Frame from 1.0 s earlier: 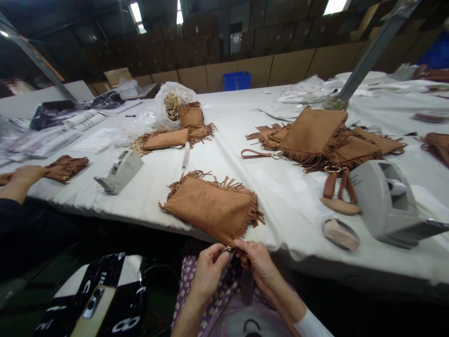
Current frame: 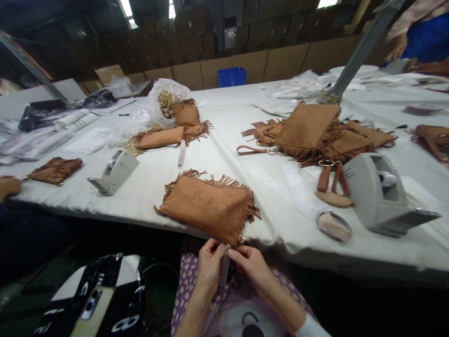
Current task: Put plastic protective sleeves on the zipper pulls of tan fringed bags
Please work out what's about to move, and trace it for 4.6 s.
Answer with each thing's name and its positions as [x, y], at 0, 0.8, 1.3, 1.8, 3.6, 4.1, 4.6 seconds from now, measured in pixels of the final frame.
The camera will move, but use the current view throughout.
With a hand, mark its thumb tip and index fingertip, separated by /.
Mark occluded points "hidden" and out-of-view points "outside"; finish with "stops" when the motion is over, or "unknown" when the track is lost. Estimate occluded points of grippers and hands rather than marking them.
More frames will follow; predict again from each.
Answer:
clear plastic sleeve: [224, 268] [221, 268] [224, 255] [226, 255] hidden hidden [228, 252]
left hand: [227, 242]/[225, 244] [228, 247]/[228, 255] [226, 249]/[227, 247] [220, 266]/[227, 248] unknown
right hand: [229, 250]/[231, 258] [226, 248]/[227, 257] [227, 247]/[231, 258] [224, 248]/[228, 262] [431, 203]/[421, 216] outside/[440, 229] [427, 247]/[435, 257]

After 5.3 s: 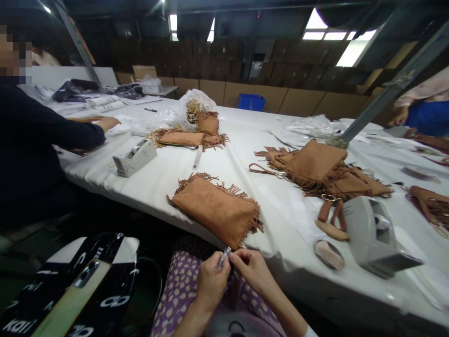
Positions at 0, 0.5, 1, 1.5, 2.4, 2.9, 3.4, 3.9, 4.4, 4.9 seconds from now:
tan fringed bag: [214, 210] [216, 210] [213, 210] [213, 209] [214, 217] [211, 219] [201, 216] [177, 118] [180, 135] [180, 135]
tan fringed bag: [315, 161] [315, 161] [315, 161] [315, 161] [315, 161] [315, 161] [315, 161] [315, 161] [323, 160] [297, 154]
clear plastic sleeve: [224, 258] [227, 255] [225, 253] [222, 252] [218, 270] [203, 258] [187, 247] [178, 140] [215, 142] [215, 142]
left hand: [227, 256]/[229, 266] [229, 254]/[232, 267] [228, 252]/[230, 255] [227, 251]/[227, 253] [206, 245]/[225, 255] [227, 234]/[221, 228] [206, 203]/[200, 194] [180, 127]/[168, 123] unknown
right hand: [230, 253]/[230, 264] [229, 250]/[234, 264] [229, 250]/[234, 266] [244, 253]/[246, 273] [256, 253]/[258, 273] [245, 216]/[245, 209] [281, 227]/[276, 228] [298, 219]/[294, 217] [316, 166]/[319, 169] [302, 148]/[302, 150]

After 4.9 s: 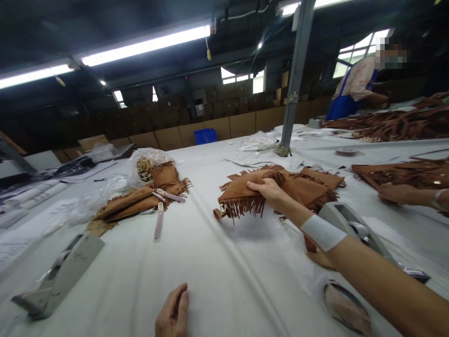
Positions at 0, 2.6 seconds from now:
tan fringed bag: [246, 190] [239, 298]
left hand: [185, 292]/[185, 285] outside
right hand: [245, 184]/[247, 184] outside

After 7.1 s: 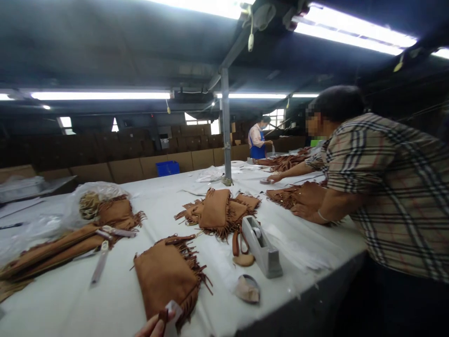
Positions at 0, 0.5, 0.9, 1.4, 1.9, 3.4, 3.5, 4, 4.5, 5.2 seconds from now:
tan fringed bag: hidden [163, 276] [159, 277] [158, 278] [159, 273] [159, 272] [162, 277] [158, 274] [155, 281] [156, 278]
clear plastic sleeve: hidden hidden [191, 296] [191, 291] [187, 287] [176, 286] [185, 320] outside outside outside

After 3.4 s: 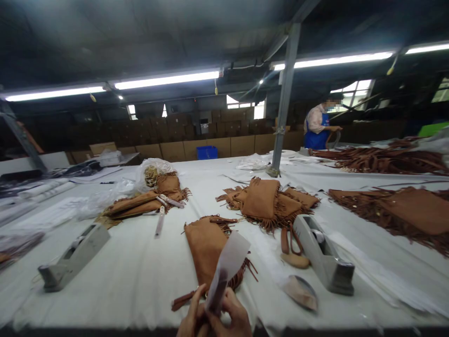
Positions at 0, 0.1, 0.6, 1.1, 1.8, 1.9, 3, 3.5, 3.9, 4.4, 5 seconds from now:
clear plastic sleeve: [227, 268] [237, 302] outside outside [187, 334] [189, 331] outside outside outside outside outside
left hand: [212, 315]/[208, 287] [194, 308]/[193, 289] outside outside [191, 314]/[192, 333] [191, 313]/[193, 331] [194, 295]/[188, 317] [191, 289]/[189, 309] [193, 293]/[190, 306] [185, 283]/[185, 296] [184, 302]/[188, 320]
right hand: [208, 309]/[206, 308] [208, 312]/[202, 310] [213, 314]/[198, 301] [192, 309]/[191, 306] [198, 299]/[193, 302] [202, 298]/[194, 295] [211, 285]/[207, 272] [192, 311]/[192, 292] [194, 305]/[189, 309] [184, 296]/[189, 316] [184, 291]/[185, 313]

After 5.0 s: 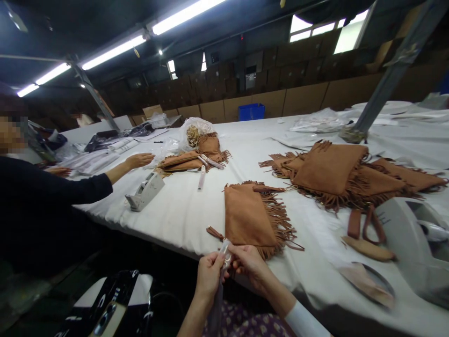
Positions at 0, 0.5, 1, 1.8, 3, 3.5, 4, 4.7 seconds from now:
clear plastic sleeve: [220, 286] [225, 257] [227, 258] [227, 287] hidden hidden [229, 260] [226, 260]
left hand: [226, 250]/[229, 263] [224, 250]/[226, 246] [227, 260]/[235, 251] [233, 250]/[234, 266] unknown
right hand: [226, 242]/[226, 258] [226, 248]/[227, 257] [228, 246]/[230, 255] [230, 246]/[233, 263] outside outside [392, 305]/[390, 310] [227, 251]/[234, 268]

